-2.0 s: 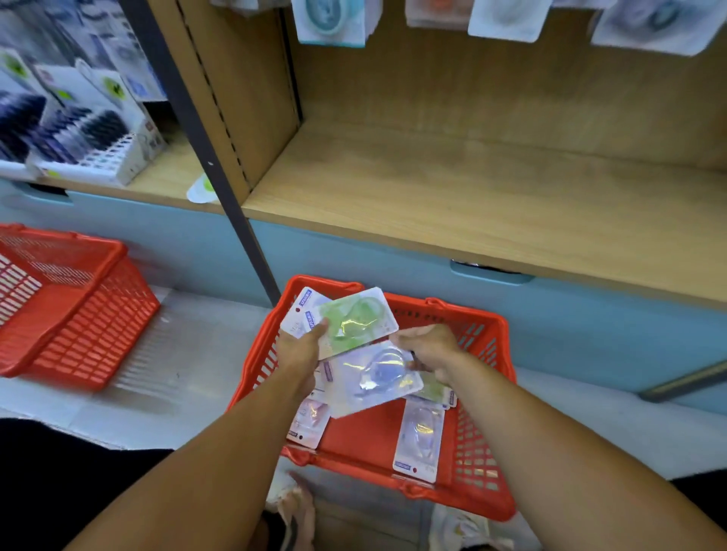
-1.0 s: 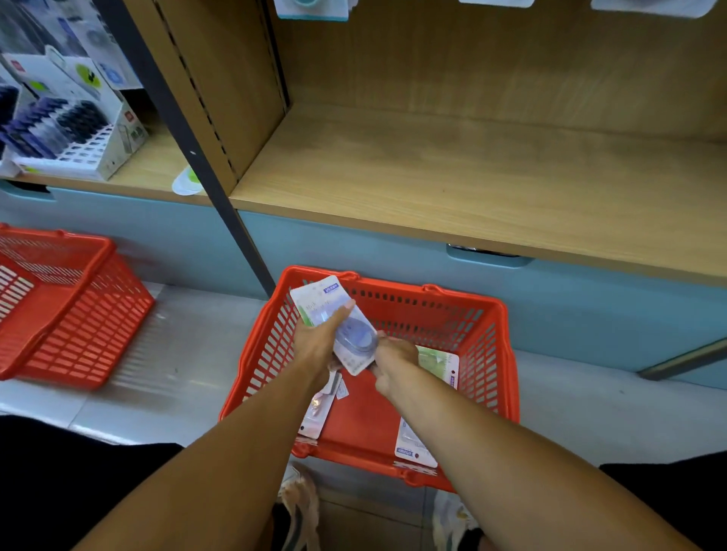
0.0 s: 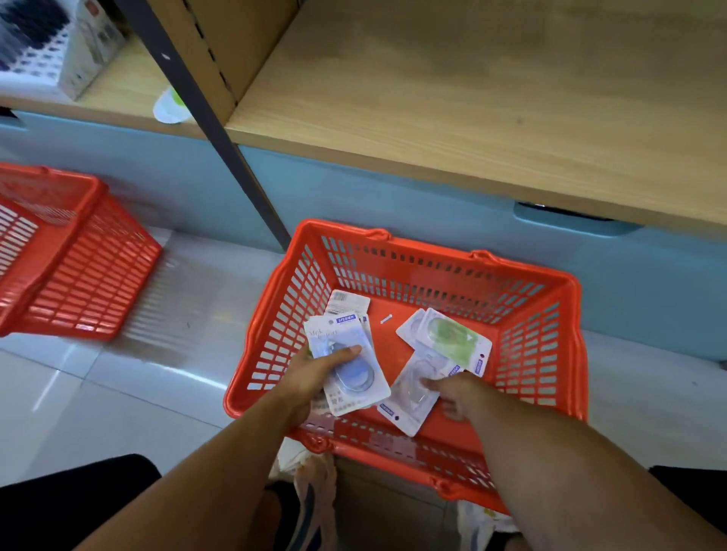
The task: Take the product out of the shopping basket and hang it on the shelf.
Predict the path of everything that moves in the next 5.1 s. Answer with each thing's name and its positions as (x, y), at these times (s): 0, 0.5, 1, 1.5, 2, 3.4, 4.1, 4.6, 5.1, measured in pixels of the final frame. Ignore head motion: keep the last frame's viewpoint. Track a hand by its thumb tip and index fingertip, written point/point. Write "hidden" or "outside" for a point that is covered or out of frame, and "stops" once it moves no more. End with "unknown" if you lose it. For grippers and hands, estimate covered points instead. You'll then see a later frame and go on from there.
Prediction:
clear correction tape pack: (415, 392) (388, 388) hidden hidden hidden hidden hidden hidden hidden
blue correction tape pack: (350, 364) (324, 318) (229, 141) outside hidden hidden hidden hidden hidden
left hand: (358, 349)/(350, 338) (335, 303)/(329, 295) (227, 95)/(229, 97) outside unknown
right hand: (417, 383)/(435, 388) (409, 369)/(408, 371) (395, 162)/(416, 80) unknown

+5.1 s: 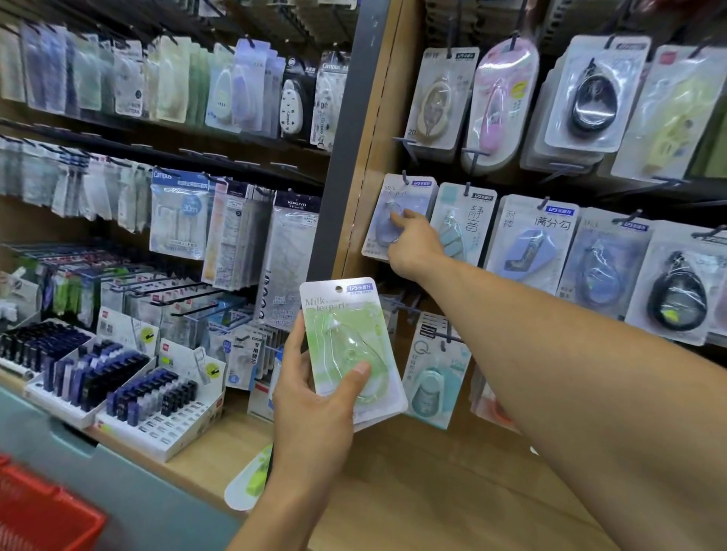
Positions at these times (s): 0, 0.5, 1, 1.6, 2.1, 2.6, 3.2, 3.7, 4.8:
green correction tape pack: (352, 350) (360, 346) (392, 353) (463, 212) (456, 227) (454, 229) stops
blue correction tape pack: hidden hidden (382, 427) (373, 369) (386, 371) (419, 379) (637, 422) (703, 246) (663, 288)
left hand: (363, 364)/(311, 304) (379, 364)/(320, 318) (384, 360)/(385, 353) (357, 358)/(358, 347) (370, 357)/(368, 344) (400, 365)/(398, 349) (601, 414)/(575, 388) (658, 270)/(631, 231) (562, 357)/(568, 335)
right hand: (395, 247)/(395, 213) (382, 336)/(381, 298) (391, 388)/(397, 335) (445, 228)/(465, 195) (445, 242)/(465, 211) (460, 262)/(462, 232) (597, 478)/(639, 366) (651, 289)/(662, 243) (619, 344)/(606, 321)

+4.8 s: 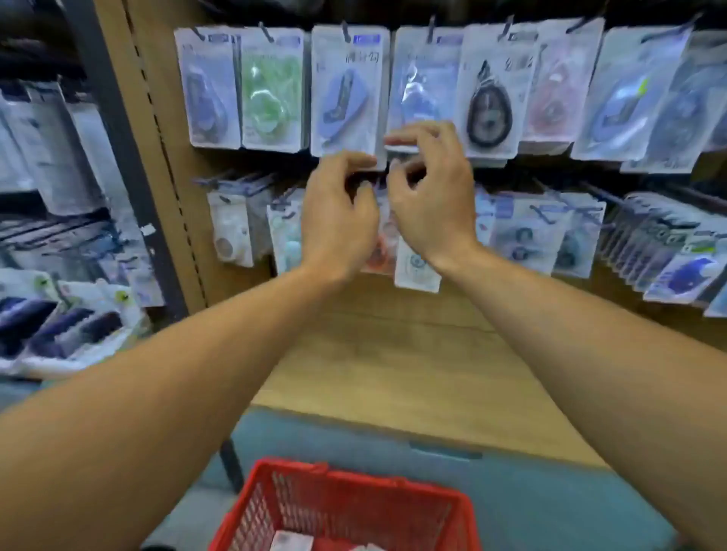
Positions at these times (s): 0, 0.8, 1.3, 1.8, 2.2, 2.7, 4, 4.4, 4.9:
green correction tape pack: hidden outside outside outside outside (317, 521) (346, 499) (358, 450) (345, 388)
clear correction tape pack: hidden outside outside outside outside outside (351, 449) (346, 395) (312, 419)
pink correction tape pack: hidden outside outside outside outside outside (319, 424) (296, 378) (298, 385)
blue oval correction tape pack: hidden outside outside outside outside (278, 469) (289, 413) (270, 424) (279, 387)
left hand: (360, 187)/(368, 165) outside outside outside outside (292, 529)/(304, 517) (322, 396)/(328, 400) (292, 371)/(303, 366) (311, 368)/(314, 355)
right hand: (397, 160)/(387, 140) outside outside outside outside (317, 529)/(304, 528) (361, 441)/(341, 423) (364, 408)/(360, 384) (349, 390)/(342, 373)

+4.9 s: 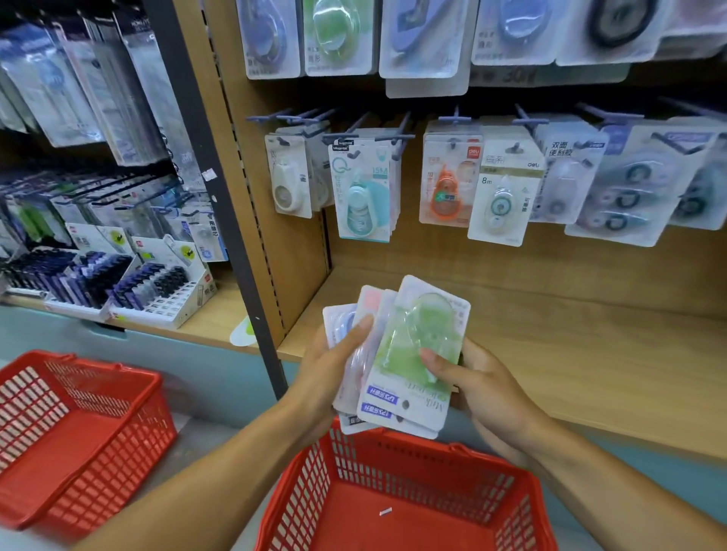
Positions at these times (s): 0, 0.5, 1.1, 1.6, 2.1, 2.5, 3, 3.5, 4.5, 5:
green correction tape pack: (417, 350) (433, 419) (472, 351) (482, 319) (564, 185) outside outside outside outside outside
clear correction tape pack: (386, 381) (380, 424) (429, 396) (441, 369) (504, 258) (638, 214) (632, 203) (613, 202) outside outside
pink correction tape pack: (366, 344) (403, 354) (411, 342) (411, 348) (484, 203) (604, 133) (596, 128) (572, 129) (676, 191) outside
blue oval correction tape pack: (343, 347) hidden hidden hidden hidden (538, 139) (535, 134) (512, 139) hidden hidden
left hand: (381, 327)/(381, 314) (421, 410)/(421, 375) (428, 380)/(441, 357) (440, 358)/(433, 345) (520, 244)/(490, 181) (649, 212)/(577, 122) (616, 199)/(573, 121) (596, 191)/(563, 130) outside/(673, 138) outside
right hand: (423, 352)/(412, 334) (466, 448)/(430, 321) (481, 387)/(485, 326) (489, 344)/(510, 299) (586, 231)/(610, 165) outside outside outside outside outside

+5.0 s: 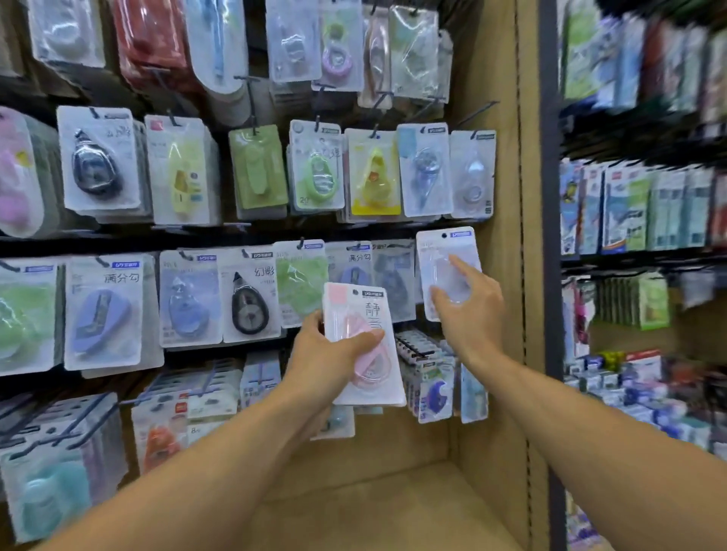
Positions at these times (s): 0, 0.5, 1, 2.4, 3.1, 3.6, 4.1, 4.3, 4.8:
clear correction tape pack: (450, 273) (467, 273) (457, 269) (427, 273) (427, 273) (427, 273) (427, 273) (427, 273) hidden
pink correction tape pack: (362, 343) (386, 332) (375, 345) (323, 384) (469, 258) (463, 268) (456, 273) (440, 270) (419, 276)
blue oval correction tape pack: hidden hidden hidden hidden (367, 344) (360, 364) (374, 363) (377, 364) (356, 370)
left hand: (384, 332)/(353, 314) (398, 329)/(361, 306) (390, 346)/(362, 323) (366, 357)/(363, 358) (366, 314)/(369, 311) (359, 332)/(360, 332) (374, 333)/(374, 331) (376, 334)/(378, 331) (358, 341)/(362, 340)
right hand: (435, 287)/(450, 257) (456, 283)/(464, 261) (449, 275)/(457, 258) (333, 400)/(348, 330) (459, 272)/(467, 252) (467, 277)/(471, 254) (457, 283)/(461, 260) (443, 282)/(442, 261) (417, 267)/(413, 251)

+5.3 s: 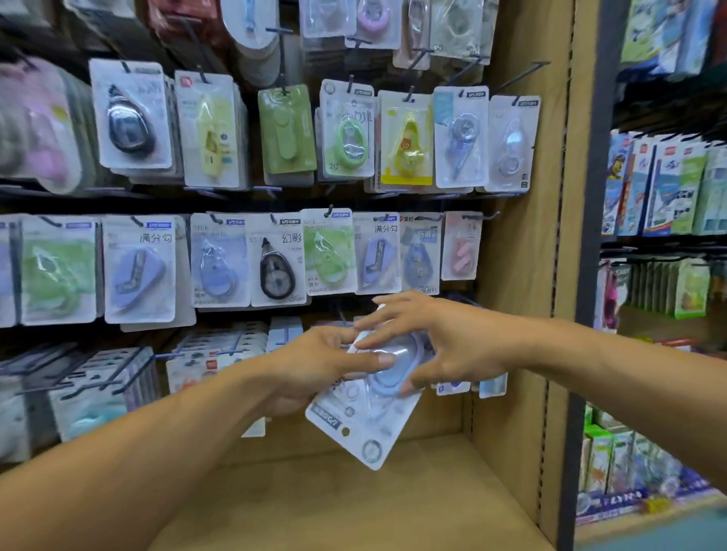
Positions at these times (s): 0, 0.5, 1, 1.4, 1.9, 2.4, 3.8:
blue oval correction tape pack: (369, 398) (375, 319) (408, 319) (481, 257) (504, 242) (504, 242) (474, 245)
left hand: (393, 360)/(400, 357) (337, 331)/(339, 315) (377, 288)/(378, 296) (475, 277)/(463, 252) (388, 297)/(394, 253) (385, 302)/(395, 254) (466, 285)/(458, 259)
right hand: (399, 391)/(353, 340) (381, 356)/(394, 294) (410, 360)/(415, 308) (472, 272)/(489, 243) (494, 257)/(512, 230) (493, 257)/(513, 229) (467, 262)/(480, 235)

